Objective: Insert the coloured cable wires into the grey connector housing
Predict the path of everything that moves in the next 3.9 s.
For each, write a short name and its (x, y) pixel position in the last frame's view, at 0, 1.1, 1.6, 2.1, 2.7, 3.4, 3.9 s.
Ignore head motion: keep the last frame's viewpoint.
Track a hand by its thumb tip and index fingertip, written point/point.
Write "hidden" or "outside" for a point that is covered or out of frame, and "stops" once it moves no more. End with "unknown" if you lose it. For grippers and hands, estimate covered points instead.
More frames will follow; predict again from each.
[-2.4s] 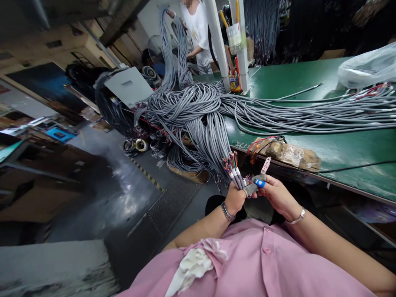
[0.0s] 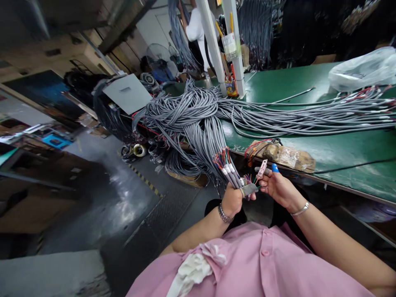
bundle of grey cables with coloured wire ends: (230, 172) (232, 176) (238, 174) (237, 180) (240, 177) (229, 177) (229, 174)
right hand: (272, 165)/(260, 173) (271, 163)/(261, 167) (268, 160)/(260, 166) (261, 179)/(259, 184) (263, 187)/(261, 185) (254, 183)/(255, 185) (268, 175)/(260, 179)

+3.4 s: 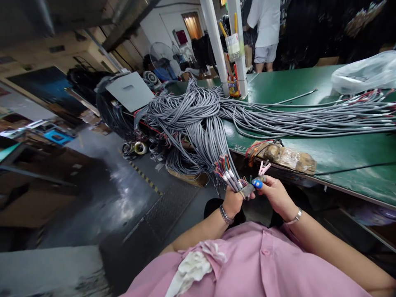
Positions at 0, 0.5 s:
right hand: (254, 182)/(255, 185) (269, 175)/(261, 179)

